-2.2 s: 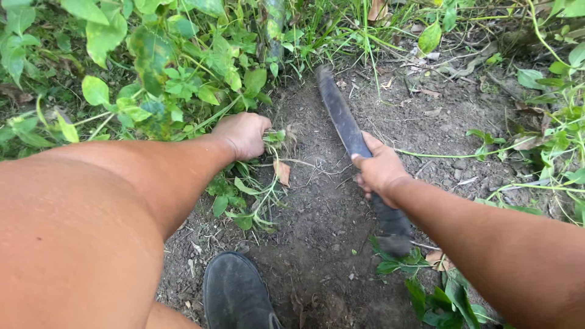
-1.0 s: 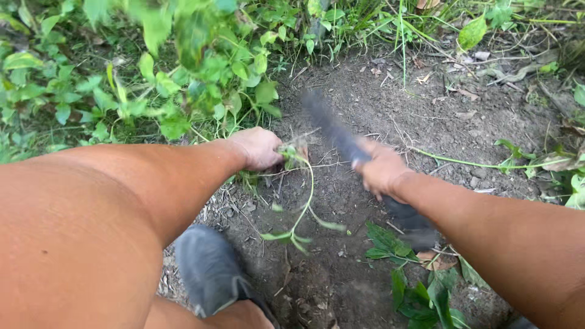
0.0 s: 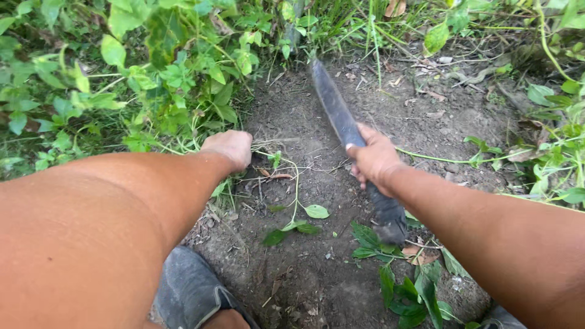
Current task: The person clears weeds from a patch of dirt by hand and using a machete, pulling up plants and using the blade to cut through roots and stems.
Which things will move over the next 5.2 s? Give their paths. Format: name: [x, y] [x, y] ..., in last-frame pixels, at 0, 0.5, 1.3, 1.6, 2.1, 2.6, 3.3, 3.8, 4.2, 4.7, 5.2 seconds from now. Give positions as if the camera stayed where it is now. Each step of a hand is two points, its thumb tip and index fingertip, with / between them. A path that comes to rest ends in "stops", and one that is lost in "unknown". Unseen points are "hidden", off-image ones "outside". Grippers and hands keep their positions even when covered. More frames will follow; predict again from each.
machete with black handle: [354, 144] [334, 181] [325, 195] [347, 166] [360, 179] [344, 153] [327, 139] [309, 171] [320, 159] [319, 142] [318, 144]
bunch of leafy weeds with roots: [251, 160] [248, 162] [238, 163] [189, 157] [247, 197] [262, 142] [245, 122] [233, 163] [252, 135] [246, 115] [237, 124]
left hand: [239, 156]/[243, 150] [236, 159]/[243, 153] [228, 156]/[235, 151] [191, 151]/[188, 143] [245, 189]/[250, 174] [257, 123]/[254, 114] [235, 109]/[238, 106] [220, 161]/[226, 155] [242, 123]/[252, 115] [232, 109]/[233, 101] [227, 118]/[227, 118]
right hand: [347, 152]/[346, 126] [336, 183]/[329, 146] [327, 190]/[319, 161] [340, 181]/[332, 150] [351, 188]/[348, 157] [338, 159]/[335, 132] [318, 149]/[326, 119] [305, 167]/[303, 139] [313, 163]/[313, 135] [313, 149]/[310, 129] [313, 154]/[316, 127]

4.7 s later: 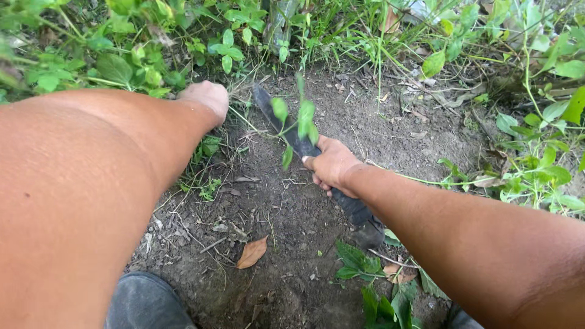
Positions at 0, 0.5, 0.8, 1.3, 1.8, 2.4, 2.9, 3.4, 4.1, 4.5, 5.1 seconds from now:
machete with black handle: [309, 155] [308, 158] [305, 156] [299, 206] [300, 170] [294, 171] [275, 182] [274, 196] [286, 189] [303, 180] [312, 175]
bunch of leafy weeds with roots: [227, 117] [217, 127] [225, 155] [212, 170] [214, 143] [201, 143] [190, 160] [198, 164] [212, 183] [115, 174] [211, 147]
left hand: [213, 109]/[213, 99] [208, 121]/[206, 119] [212, 152]/[213, 147] [200, 172]/[202, 163] [194, 138]/[199, 126] [182, 135]/[189, 131] [173, 152]/[179, 146] [190, 162]/[196, 131] [203, 187]/[198, 175] [134, 179]/[129, 167] [210, 157]/[207, 141]
right hand: [303, 163]/[299, 140] [303, 169]/[306, 139] [298, 165]/[303, 130] [299, 207]/[297, 177] [294, 179]/[292, 146] [292, 182]/[284, 151] [273, 196]/[262, 164] [273, 206]/[259, 174] [284, 185]/[278, 149] [300, 188]/[300, 153] [307, 185]/[304, 150]

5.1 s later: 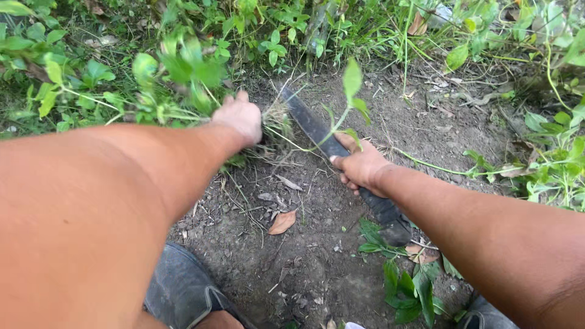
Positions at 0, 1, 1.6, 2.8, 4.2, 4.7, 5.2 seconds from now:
machete with black handle: [338, 155] [313, 136] [311, 134] [351, 182] [416, 149] [406, 160] [499, 136]
bunch of leafy weeds with roots: [251, 126] [230, 109] [222, 145] [253, 181] [317, 201] [291, 203] [407, 245]
left hand: [251, 134]/[248, 122] [221, 106]/[220, 103] [232, 145]/[228, 145] [279, 162]/[264, 147] [338, 141]/[321, 139] [286, 164]/[281, 155] [419, 139]/[416, 130]
right hand: [333, 162]/[332, 134] [308, 145]/[308, 118] [304, 142]/[306, 114] [350, 189]/[344, 163] [407, 157]/[405, 128] [398, 164]/[396, 137] [479, 130]/[480, 114]

